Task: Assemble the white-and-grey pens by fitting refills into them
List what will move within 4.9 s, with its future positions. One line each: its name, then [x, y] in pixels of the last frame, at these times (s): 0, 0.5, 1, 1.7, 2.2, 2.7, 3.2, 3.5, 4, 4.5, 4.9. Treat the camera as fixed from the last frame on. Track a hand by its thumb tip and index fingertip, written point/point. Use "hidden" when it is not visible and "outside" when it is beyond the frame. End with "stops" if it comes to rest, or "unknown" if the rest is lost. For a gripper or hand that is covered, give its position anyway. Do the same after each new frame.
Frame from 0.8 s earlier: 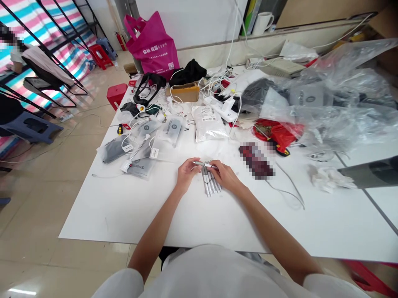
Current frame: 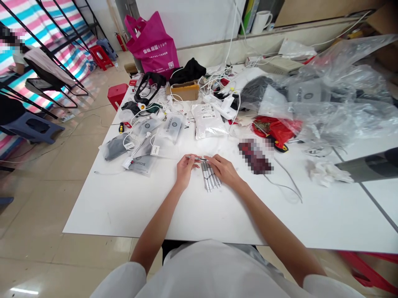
white-and-grey pen: [202, 161] [200, 157] [201, 157] [204, 162] [203, 162] [204, 163] [202, 163] [199, 159] [189, 160] [191, 157] [193, 159]
left hand: [195, 155]/[196, 157] [184, 152]/[188, 153] [186, 153]/[189, 154] [204, 164]/[202, 159] [204, 164]/[203, 162] [205, 164]/[203, 162] [205, 165]/[203, 162] [196, 158]/[196, 158] [187, 154]/[192, 154] [191, 155]/[197, 156] [192, 157]/[195, 158]
right hand: [211, 164]/[203, 158] [215, 162]/[204, 157] [213, 162]/[205, 156] [209, 165]/[206, 163] [209, 166]/[205, 164] [209, 166]/[204, 163] [208, 167]/[204, 164] [216, 159]/[219, 151] [241, 155]/[262, 150] [239, 152]/[259, 146] [202, 172]/[206, 162]

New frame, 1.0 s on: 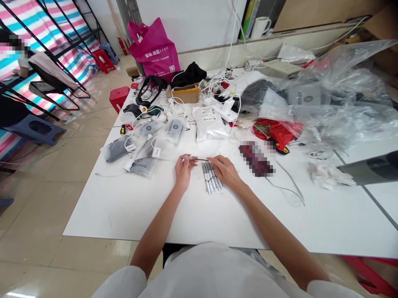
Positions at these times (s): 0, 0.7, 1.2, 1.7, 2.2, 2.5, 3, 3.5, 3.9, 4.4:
white-and-grey pen: [202, 160] [205, 165] [204, 165] [205, 165] [204, 166] [200, 161] [190, 162] [192, 160] [195, 161] [199, 164]
left hand: [188, 156]/[190, 156] [205, 166]/[203, 162] [206, 166]/[204, 164] [206, 167]/[205, 165] [206, 167]/[204, 165] [198, 161]/[197, 161] [188, 156]/[193, 157] [193, 157]/[198, 159] [194, 159]/[196, 161] [195, 160]/[197, 161]
right hand: [214, 165]/[206, 159] [210, 167]/[208, 166] [210, 168]/[206, 167] [210, 169]/[205, 166] [210, 169]/[205, 167] [218, 161]/[221, 154] [243, 157]/[263, 152] [240, 154]/[261, 148] [203, 174]/[207, 164] [203, 175]/[204, 169]

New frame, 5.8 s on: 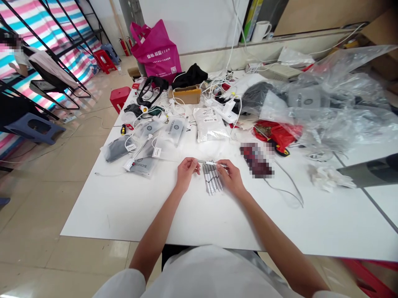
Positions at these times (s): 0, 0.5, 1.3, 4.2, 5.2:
white-and-grey pen: [211, 163] [214, 165] [240, 162] [183, 173] [183, 173]
bunch of white-and-grey pens: [213, 179] [213, 179] [213, 179] [215, 170] [211, 175]
right hand: [217, 165]/[216, 164] [218, 165]/[217, 168] [254, 149]/[247, 159] [220, 173]/[218, 173] [209, 172]/[207, 170]

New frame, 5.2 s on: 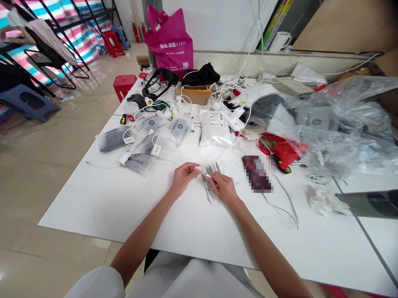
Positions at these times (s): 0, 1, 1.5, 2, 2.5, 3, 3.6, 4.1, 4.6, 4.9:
white-and-grey pen: [204, 173] [204, 173] [204, 176] [206, 173] [205, 172] [204, 172] [201, 167] [205, 171] [196, 168] [198, 170]
left hand: [201, 171]/[200, 166] [204, 174]/[200, 171] [206, 176]/[203, 175] [206, 175]/[204, 173] [205, 174]/[204, 171] [199, 168]/[196, 173] [190, 162]/[189, 162] [204, 173]/[200, 169] [199, 169]/[198, 167] [200, 171]/[199, 169]
right hand: [208, 178]/[206, 175] [209, 179]/[204, 171] [208, 180]/[206, 174] [210, 177]/[208, 174] [211, 176]/[206, 173] [211, 176]/[209, 173] [213, 175]/[208, 169] [210, 177]/[209, 171] [228, 175]/[239, 163] [236, 170]/[247, 160]

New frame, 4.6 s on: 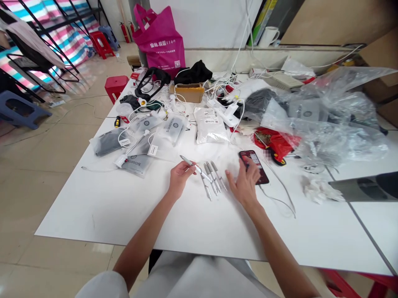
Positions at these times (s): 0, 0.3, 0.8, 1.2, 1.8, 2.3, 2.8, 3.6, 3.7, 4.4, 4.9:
white-and-grey pen: [194, 166] [196, 168] [199, 170] [196, 168] [198, 169] [197, 168] [198, 170] [199, 172] stops
left hand: [197, 167]/[196, 165] [198, 169]/[197, 167] [199, 170]/[198, 168] [192, 165]/[193, 162] [194, 167]/[196, 165] [193, 167]/[195, 164] [194, 168]/[196, 166] [198, 171]/[200, 168] [199, 172]/[201, 169] [205, 177]/[204, 174] [204, 176]/[204, 173]
right hand: [226, 172]/[236, 159] [234, 166]/[244, 156] [205, 180]/[205, 169] [208, 178]/[203, 170] [206, 178]/[203, 174] [211, 175]/[206, 178] [210, 176]/[205, 177] [204, 178]/[201, 178] [203, 178]/[201, 177] [204, 179]/[206, 181] [203, 179]/[202, 179]

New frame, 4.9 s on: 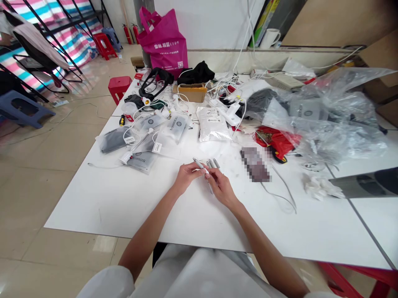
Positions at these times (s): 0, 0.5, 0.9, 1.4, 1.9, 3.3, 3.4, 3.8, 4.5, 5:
white-and-grey pen: [205, 170] [204, 169] [205, 169] [197, 165] [195, 162] [204, 160] [204, 163] [206, 165] [208, 165] [210, 165]
left hand: [207, 171]/[207, 169] [204, 166]/[205, 166] [206, 169]/[206, 168] [195, 159]/[199, 161] [194, 158]/[204, 160] [200, 159]/[202, 155] [196, 158]/[198, 154] [195, 159]/[197, 155] [197, 160]/[199, 159] [198, 161]/[200, 160]
right hand: [206, 175]/[205, 175] [206, 173]/[205, 172] [210, 172]/[206, 177] [241, 164]/[264, 161] [244, 162]/[260, 156] [214, 168]/[209, 168] [213, 169]/[209, 168] [216, 168]/[211, 168] [218, 168]/[215, 171] [219, 167]/[216, 171]

